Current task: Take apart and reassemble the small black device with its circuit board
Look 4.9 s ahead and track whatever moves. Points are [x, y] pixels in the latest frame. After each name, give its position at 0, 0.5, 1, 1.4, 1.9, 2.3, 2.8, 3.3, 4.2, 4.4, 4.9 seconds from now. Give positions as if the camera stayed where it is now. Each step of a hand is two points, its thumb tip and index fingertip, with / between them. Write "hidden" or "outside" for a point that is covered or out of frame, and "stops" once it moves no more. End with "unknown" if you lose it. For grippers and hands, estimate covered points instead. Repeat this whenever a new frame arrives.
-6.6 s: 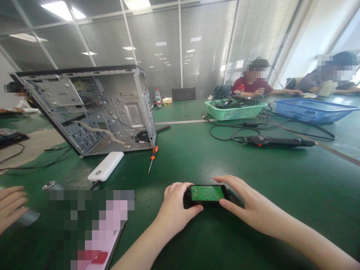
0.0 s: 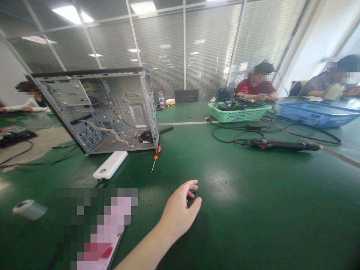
black plastic device casing: hidden hidden hidden [216, 204] [213, 198] [215, 204] [217, 198] [216, 201] [215, 193] [215, 195] [213, 199]
green circuit board: hidden hidden hidden [215, 203] [213, 197] [213, 192] hidden hidden [213, 199] stops
left hand: [199, 199]/[199, 182] [198, 200]/[198, 182] [202, 198]/[199, 181] [207, 213]/[208, 191] [206, 209]/[205, 186] [209, 208]/[205, 184] [201, 188]/[199, 204] [198, 185]/[201, 195] [191, 203]/[204, 190] [200, 204]/[204, 186] [206, 212]/[203, 189]

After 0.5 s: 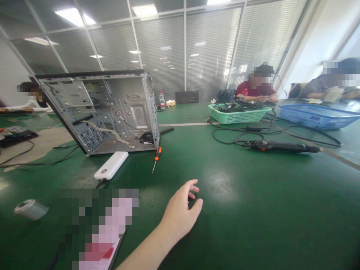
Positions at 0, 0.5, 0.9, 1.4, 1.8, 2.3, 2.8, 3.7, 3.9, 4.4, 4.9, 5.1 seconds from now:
black plastic device casing: hidden hidden [217, 205] [214, 199] [216, 204] [218, 199] [217, 201] [216, 194] [215, 196] [214, 199] [207, 202] [204, 201]
green circuit board: hidden hidden [216, 203] [214, 197] [214, 192] hidden hidden [214, 200] [214, 197] [213, 198] [208, 198] [206, 195]
left hand: [199, 200]/[198, 183] [203, 199]/[199, 182] [208, 214]/[208, 192] [207, 209]/[206, 186] [210, 209]/[206, 185] [202, 188]/[200, 205] [199, 185]/[201, 196] [192, 204]/[205, 191] [200, 205]/[205, 187] [207, 213]/[204, 189] [206, 213]/[202, 195] [205, 213]/[202, 196]

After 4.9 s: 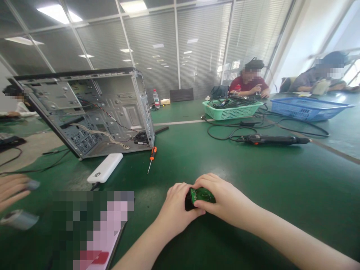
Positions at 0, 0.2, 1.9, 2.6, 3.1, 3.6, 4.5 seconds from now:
black plastic device casing: [202, 199] [200, 198] [209, 197] [205, 185] [207, 186] [206, 185] [212, 199]
left hand: [202, 211]/[198, 193] [201, 210]/[198, 194] [201, 210]/[200, 192] [193, 194]/[193, 174] [192, 192]/[190, 175] [191, 192]/[189, 175] [190, 185]/[194, 190]

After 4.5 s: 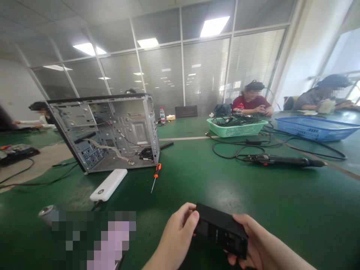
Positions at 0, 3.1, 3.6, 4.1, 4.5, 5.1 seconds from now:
black plastic device casing: hidden hidden hidden [285, 224] [209, 212] [213, 211]
green circuit board: hidden hidden hidden [283, 217] [207, 214] [212, 211]
left hand: [197, 211]/[201, 217] [193, 218]/[199, 203] [193, 216]/[197, 202] [201, 227]/[198, 197] [203, 219]/[194, 195] [200, 215]/[196, 194]

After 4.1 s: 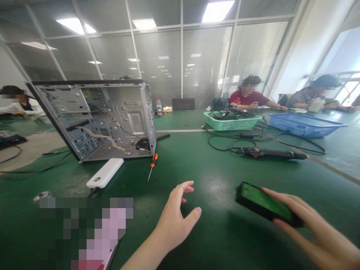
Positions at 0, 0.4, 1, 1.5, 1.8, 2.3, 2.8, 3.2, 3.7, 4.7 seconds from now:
black plastic device casing: [268, 205] [202, 196] [206, 196] [206, 200] [207, 203] [209, 199] [207, 194] [207, 199] [206, 201] [203, 207]
green circuit board: [267, 200] [201, 198] [205, 196] [205, 192] [205, 193] [205, 196] [205, 198] [206, 199] [205, 198] [205, 203]
left hand: [195, 209]/[193, 184] [196, 203]/[188, 182] [195, 199]/[191, 181] [190, 191]/[192, 186] [187, 189]/[188, 207] [183, 186]/[193, 190] [194, 199]/[191, 181] [198, 209]/[194, 192] [201, 211]/[196, 194] [197, 217]/[194, 196]
right hand: [276, 217]/[267, 194] [220, 204]/[206, 193] [221, 204]/[212, 195] [214, 205]/[211, 195] [212, 198]/[210, 212] [216, 193]/[213, 198] [226, 205]/[210, 200] [219, 207]/[211, 194] [216, 207]/[211, 192] [202, 206]/[195, 195]

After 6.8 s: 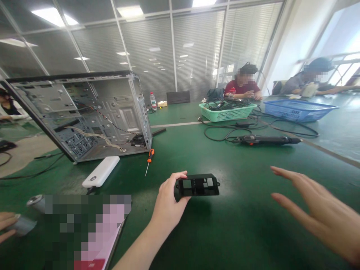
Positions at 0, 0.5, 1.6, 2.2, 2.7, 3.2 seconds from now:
black plastic device casing: [197, 186] [200, 183] [205, 190] [204, 191] [207, 187] [204, 189]
left hand: [186, 194]/[187, 180] [183, 193]/[188, 177] [190, 187]/[193, 183] [184, 180]/[182, 204] [192, 190]/[195, 188] [192, 202]/[191, 176]
right hand: [275, 190]/[272, 168] [218, 194]/[215, 171] [221, 183]/[215, 187] [219, 181]/[220, 209] [219, 179]/[215, 192] [220, 198]/[219, 188]

